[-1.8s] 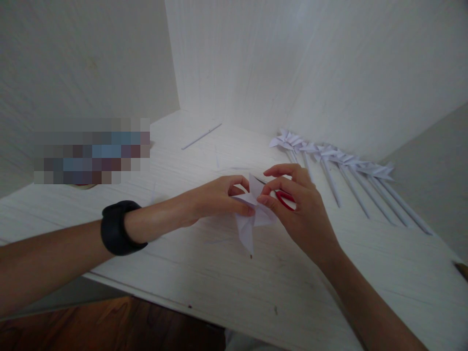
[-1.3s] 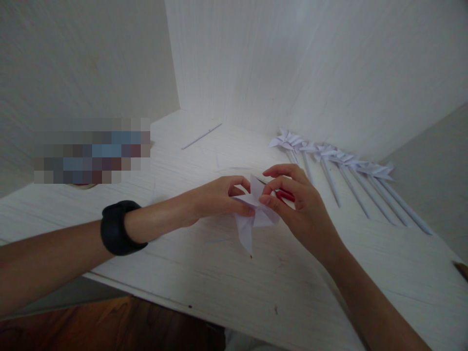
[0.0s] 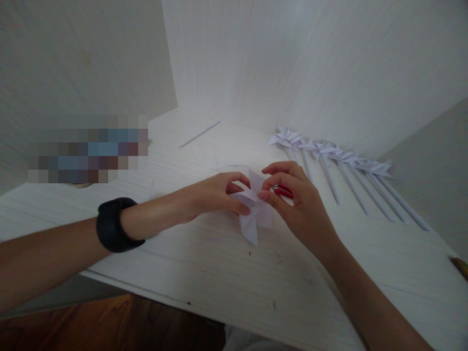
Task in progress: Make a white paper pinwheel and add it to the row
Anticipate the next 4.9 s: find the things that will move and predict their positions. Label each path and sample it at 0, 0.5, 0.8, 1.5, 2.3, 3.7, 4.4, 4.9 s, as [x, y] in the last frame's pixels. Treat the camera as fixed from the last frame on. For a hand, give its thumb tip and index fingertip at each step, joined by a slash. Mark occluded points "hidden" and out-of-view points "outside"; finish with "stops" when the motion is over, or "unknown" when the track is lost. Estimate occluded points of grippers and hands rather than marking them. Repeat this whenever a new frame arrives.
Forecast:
white paper pinwheel head: [254, 206] [251, 208] [253, 205] [253, 203] [259, 203] [263, 201] [263, 202] [264, 210]
left hand: [251, 213]/[259, 193] [245, 196]/[248, 172] [238, 188]/[240, 166] [239, 188]/[249, 190] [253, 192]/[257, 195] [250, 201]/[249, 212] [254, 198]/[256, 205] [256, 199]/[261, 203]
right hand: [259, 191]/[263, 195] [261, 190]/[268, 195] [265, 186]/[272, 193] [268, 182]/[271, 190] [269, 181]/[277, 188] [278, 187]/[286, 194] [281, 187]/[287, 196] [280, 182]/[288, 192]

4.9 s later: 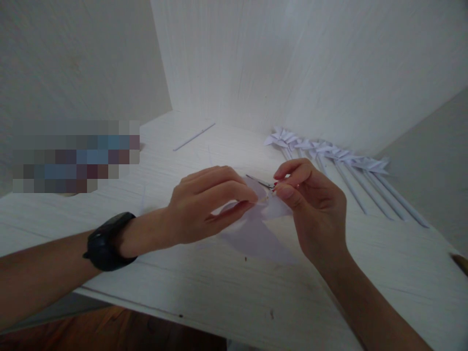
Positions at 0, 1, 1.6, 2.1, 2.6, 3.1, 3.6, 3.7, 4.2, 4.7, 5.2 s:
white paper pinwheel head: [257, 214] [263, 211] [258, 215] [260, 214] [259, 218] [258, 221] [259, 219] [258, 220] [255, 222] [257, 225] [259, 226]
left hand: [250, 204]/[254, 208] [249, 188]/[256, 180] [250, 188]/[253, 187] [252, 194]/[255, 192] [252, 198]/[255, 198] [253, 198]/[256, 198] [260, 201]/[256, 197] [260, 201]/[256, 199] [255, 201]/[254, 202] [257, 206]/[254, 205] [255, 203]/[258, 198]
right hand: [273, 185]/[282, 195] [281, 175]/[289, 188] [273, 181]/[282, 193] [274, 176]/[282, 189] [268, 181]/[276, 192] [266, 183]/[273, 194] [267, 182]/[276, 193] [267, 182]/[275, 193] [263, 187]/[272, 195] stops

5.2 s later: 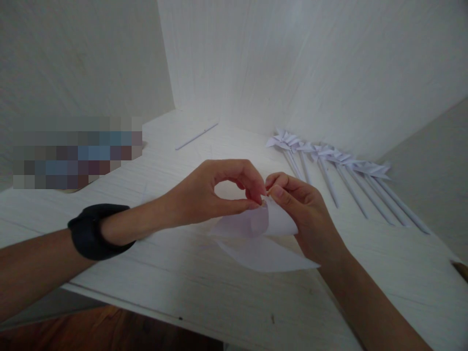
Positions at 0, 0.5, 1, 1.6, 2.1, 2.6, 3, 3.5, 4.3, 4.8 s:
white paper pinwheel head: [263, 228] [260, 228] [269, 201] [267, 194] [268, 198] [268, 200] [268, 200] [269, 197] [270, 198] [266, 195]
left hand: [259, 204]/[263, 199] [257, 203]/[253, 191] [236, 152]/[232, 159] [253, 190]/[250, 187] [250, 195]/[258, 201] [253, 202]/[256, 214] [253, 204]/[255, 218] [246, 215]/[255, 223] [248, 201]/[252, 206] [252, 184]/[242, 174]
right hand: [268, 188]/[273, 198] [264, 190]/[270, 199] [292, 175]/[299, 185] [290, 179]/[298, 187] [283, 185]/[291, 193] [284, 188]/[294, 199] [288, 190]/[295, 201] [292, 190]/[300, 202] [296, 189]/[303, 200] [291, 183]/[298, 192]

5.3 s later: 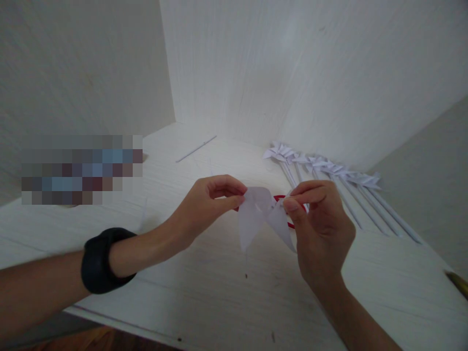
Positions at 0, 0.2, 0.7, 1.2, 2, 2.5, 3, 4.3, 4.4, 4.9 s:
white paper pinwheel head: [262, 212] [262, 214] [264, 217] [266, 220] [266, 221] [264, 223] [266, 219] [263, 203] stops
left hand: [248, 199]/[248, 196] [250, 204]/[252, 204] [246, 226]/[263, 229] [239, 240]/[269, 250] [243, 239]/[264, 254] [243, 232]/[262, 237] [256, 222]/[255, 213] [261, 205]/[261, 202] [261, 206]/[261, 202] [261, 207]/[257, 208]
right hand: [285, 197]/[293, 207] [284, 197]/[291, 206] [279, 202]/[286, 211] [282, 204]/[287, 216] [277, 209]/[282, 216] [272, 209]/[277, 215] [277, 203]/[282, 208] [277, 206]/[281, 213] [277, 206]/[281, 213] [275, 206]/[278, 216]

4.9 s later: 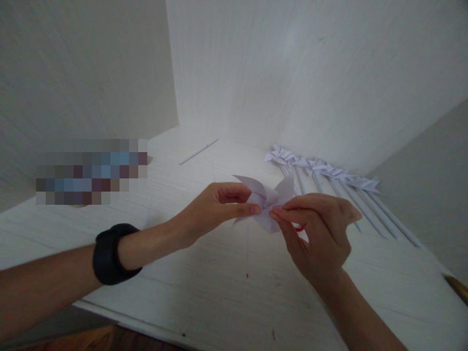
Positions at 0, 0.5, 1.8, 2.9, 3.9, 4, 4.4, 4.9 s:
white paper pinwheel head: [265, 203] [263, 202] [262, 203] [259, 198] [257, 207] [258, 208] [257, 209] [256, 203]
left hand: [264, 209]/[259, 210] [262, 212]/[263, 208] [262, 210]/[262, 212] [256, 195]/[264, 204] [254, 207]/[252, 208] [254, 208]/[253, 209] [255, 210]/[254, 212] [256, 204]/[252, 204]
right hand: [277, 208]/[280, 218] [274, 210]/[274, 218] [266, 210]/[268, 220] [269, 202]/[278, 212] [265, 204]/[271, 214] [265, 204]/[272, 215] [264, 204]/[270, 216] [267, 203]/[267, 207]

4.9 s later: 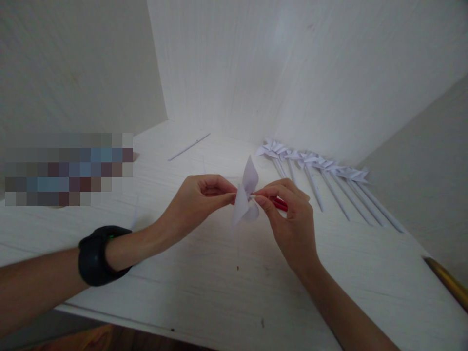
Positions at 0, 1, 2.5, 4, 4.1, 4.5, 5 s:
white paper pinwheel head: [246, 197] [243, 199] [240, 200] [237, 211] stops
red-handled scissors: [275, 202] [275, 202] [275, 202] [268, 199] [268, 198] [270, 200] [282, 187]
thin white paper stick: [189, 147] [189, 147] [189, 147] hidden [189, 142] [203, 124] [253, 121]
right hand: [255, 196]/[255, 200] [254, 201]/[251, 200] [246, 202]/[247, 203] [272, 193]/[271, 192] [271, 194]/[271, 193] [278, 200]/[273, 193] [284, 187]/[277, 183]

